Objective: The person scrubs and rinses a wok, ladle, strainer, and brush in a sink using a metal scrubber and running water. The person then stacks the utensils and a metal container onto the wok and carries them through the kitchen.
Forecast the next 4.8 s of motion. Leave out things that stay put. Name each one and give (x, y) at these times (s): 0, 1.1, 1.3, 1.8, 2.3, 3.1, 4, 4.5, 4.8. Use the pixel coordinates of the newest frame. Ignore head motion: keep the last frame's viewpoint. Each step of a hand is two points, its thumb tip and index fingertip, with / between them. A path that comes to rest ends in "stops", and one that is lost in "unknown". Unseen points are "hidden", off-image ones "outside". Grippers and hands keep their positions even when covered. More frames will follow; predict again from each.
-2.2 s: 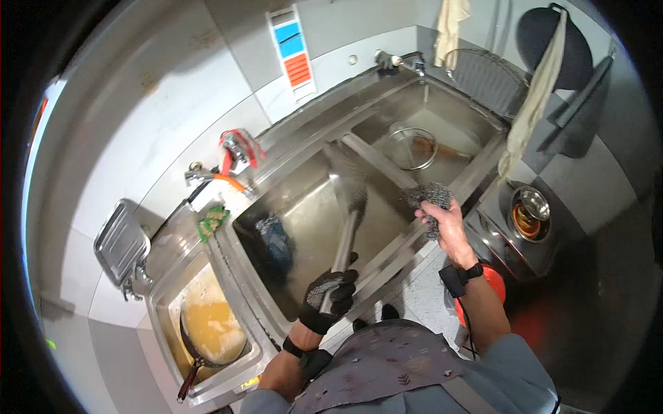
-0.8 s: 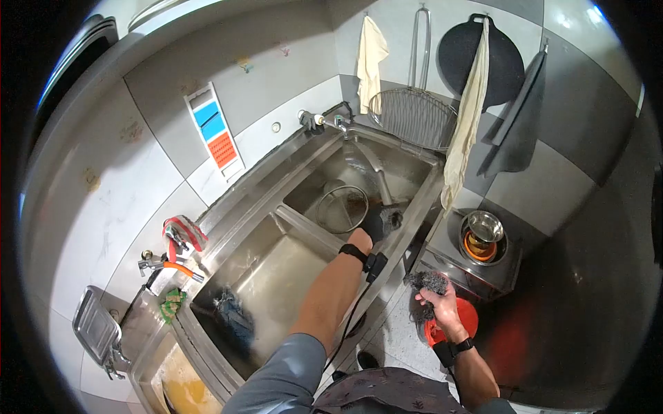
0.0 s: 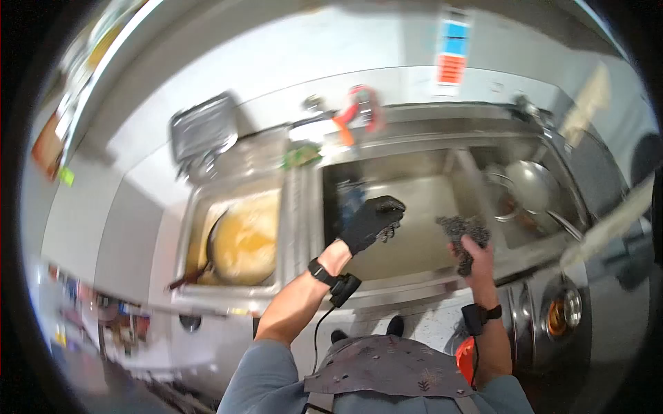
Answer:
steel wool scrubber: (465, 235) hidden hidden (156, 270) (156, 271) (161, 271) (224, 281) (214, 271) (209, 265)
black wok with red handle: (243, 246) (236, 251) (241, 247) (218, 245) (220, 243) (214, 243) (235, 240) stops
left hand: (401, 214)/(404, 211) (165, 285)/(160, 283) (167, 284)/(165, 282) (154, 268)/(158, 262) (158, 262)/(168, 258) (157, 263)/(164, 258) (193, 269)/(188, 262) (185, 264)/(184, 260) (181, 263)/(183, 262)
right hand: (465, 237)/(463, 227) (261, 262)/(260, 253) (237, 270)/(241, 265) (162, 278)/(155, 264) (163, 273)/(150, 260) (161, 271)/(157, 263) (212, 281)/(221, 272) (235, 274)/(240, 273) (210, 266)/(206, 256)

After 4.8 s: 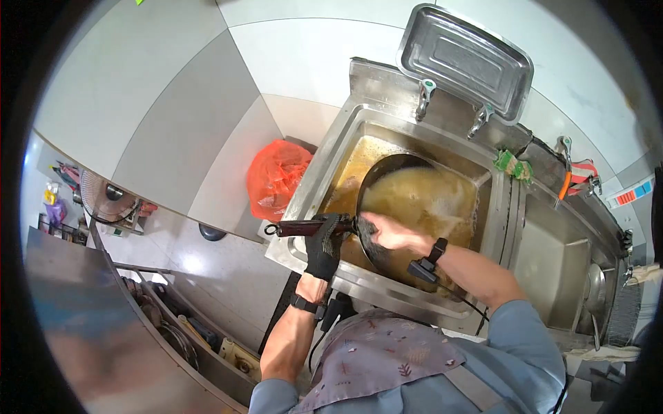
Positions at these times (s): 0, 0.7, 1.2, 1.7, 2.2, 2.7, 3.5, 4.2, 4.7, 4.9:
steel wool scrubber: (369, 232) (388, 187) (394, 253) (407, 262) (423, 274) (379, 182) (371, 200) (415, 266) (432, 272) (486, 253)
black wok with red handle: (414, 217) (413, 214) (406, 216) (415, 219) (424, 225) (425, 228) (415, 230) (428, 228) (451, 222) (463, 231)
left hand: (335, 219)/(335, 217) (354, 231)/(351, 227) (345, 226)/(343, 225) (353, 228)/(356, 235) (362, 220)/(359, 220) (372, 228)/(365, 230) (390, 265)/(380, 261) (392, 198)/(379, 194) (435, 278)/(440, 257) (435, 303)/(446, 291)
right hand: (374, 235)/(364, 214) (389, 178)/(391, 167) (404, 257)/(383, 248) (453, 244)/(451, 243) (417, 274)/(416, 269) (379, 190)/(382, 168) (376, 214)/(372, 211) (424, 271)/(412, 259) (432, 276)/(424, 258) (485, 256)/(485, 234)

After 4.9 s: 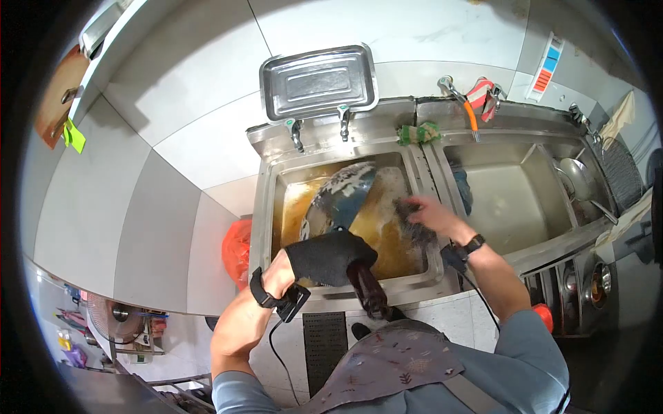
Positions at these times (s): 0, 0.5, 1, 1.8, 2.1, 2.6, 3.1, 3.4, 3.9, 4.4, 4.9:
steel wool scrubber: (411, 217) (365, 195) (364, 242) (350, 209) (345, 199) (262, 232) (262, 224) (332, 174) (312, 178) (295, 205) (317, 194)
black wok with red handle: (340, 210) (341, 236) (314, 246) (314, 234) (311, 233) (304, 229) (315, 224) (311, 226) (322, 227) stops
left hand: (353, 275)/(358, 261) (336, 322)/(342, 316) (266, 284)/(268, 277) (246, 243)/(255, 240) (253, 245)/(257, 242) (272, 252)/(270, 240) (280, 251)/(280, 243) (273, 250)/(273, 247) (279, 253)/(279, 250) (274, 245)/(276, 243) (285, 250)/(283, 247)
right hand: (410, 220)/(401, 203) (374, 200)/(359, 189) (371, 255)/(362, 237) (382, 215)/(384, 210) (345, 203)/(344, 191) (272, 244)/(260, 234) (272, 236)/(265, 227) (318, 173)/(321, 166) (313, 181)/(314, 173) (302, 218)/(297, 205) (318, 201)/(320, 190)

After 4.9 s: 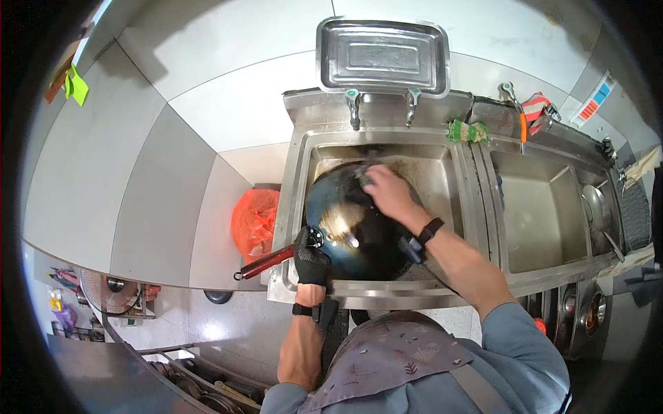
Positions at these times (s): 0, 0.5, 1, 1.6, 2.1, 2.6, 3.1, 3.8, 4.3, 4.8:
steel wool scrubber: (368, 180) (378, 174) (364, 221) (423, 202) (403, 205) (390, 202) (413, 194) (432, 203) (427, 196) (425, 202)
black wok with red handle: (363, 220) (358, 223) (366, 214) (369, 214) (377, 215) (379, 214) (372, 214) (376, 213) stops
left hand: (320, 237)/(318, 233) (296, 226)/(312, 224) (289, 221)/(311, 219) (321, 259)/(327, 259) (326, 259)/(324, 258) (305, 225)/(317, 224) (310, 234)/(314, 231) (309, 232)/(317, 228) (324, 241)/(324, 236) (311, 231)/(320, 223)
right hand: (369, 188)/(371, 177) (381, 184)/(385, 174) (369, 240)/(369, 222) (420, 218)/(426, 205) (400, 232)/(403, 216) (384, 231)/(389, 215) (411, 207)/(416, 195) (431, 192)/(435, 193) (429, 191)/(433, 184) (420, 217)/(427, 202)

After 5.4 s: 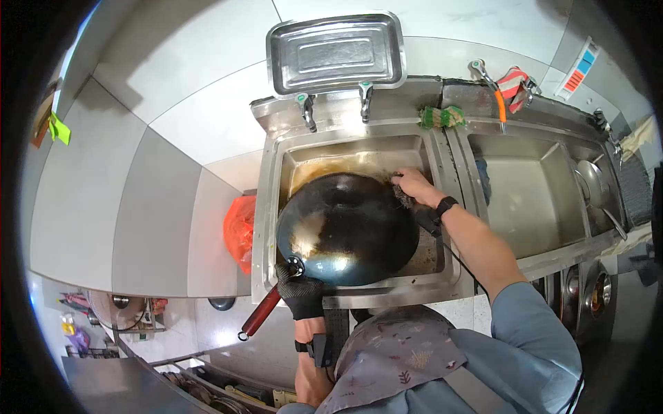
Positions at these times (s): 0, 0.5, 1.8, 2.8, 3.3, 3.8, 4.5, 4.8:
steel wool scrubber: (401, 191) (388, 210) (390, 205) (345, 195) (299, 246) (383, 194) (396, 221) (415, 257)
black wok with red handle: (347, 230) (352, 268) (357, 272) (352, 274) (350, 278) (354, 271) (349, 279) (348, 278)
left hand: (288, 263)/(294, 256) (287, 327)/(298, 319) (296, 325)/(304, 315) (289, 322)/(299, 315) (288, 325)/(294, 317) (292, 322)/(296, 312) (294, 335)/(302, 323) (293, 332)/(300, 323)
right hand: (393, 181)/(396, 177) (377, 202)/(373, 192) (386, 191)/(384, 192) (332, 200)/(324, 192) (281, 256)/(277, 250) (371, 192)/(373, 193) (389, 204)/(394, 201) (415, 240)/(420, 231)

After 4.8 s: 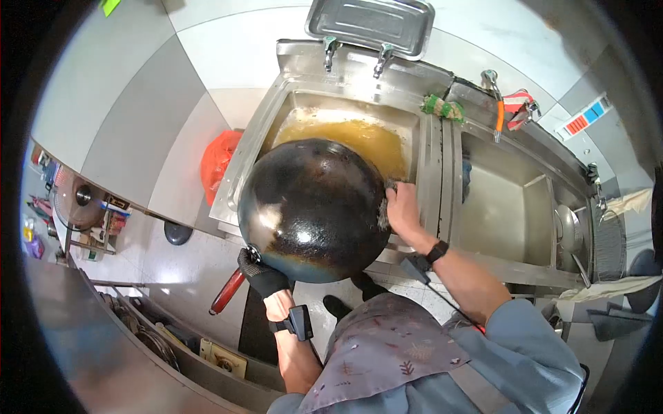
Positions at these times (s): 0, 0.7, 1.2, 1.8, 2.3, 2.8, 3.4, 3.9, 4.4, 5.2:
steel wool scrubber: (384, 210) (364, 182) (347, 178) (375, 163) (379, 149) (388, 173) (378, 175) (374, 166) (368, 152) (378, 160)
black wok with red handle: (314, 210) (320, 200) (323, 194) (309, 185) (326, 179) (343, 175) stops
left hand: (242, 250)/(252, 242) (251, 219)/(265, 206) (249, 214)/(267, 200) (230, 194)/(245, 189) (286, 192)/(284, 183) (339, 197)/(332, 181) (317, 182)/(324, 177) (335, 187)/(327, 181) (321, 173)/(331, 164) (327, 177)/(337, 169)
right hand: (389, 193)/(395, 187) (357, 212)/(359, 192) (347, 213)/(344, 194) (378, 181)/(379, 164) (375, 169)/(380, 154) (386, 166)/(385, 159) (379, 166)/(377, 156) (382, 161)/(383, 163) (347, 181)/(356, 172) (365, 171)/(372, 169)

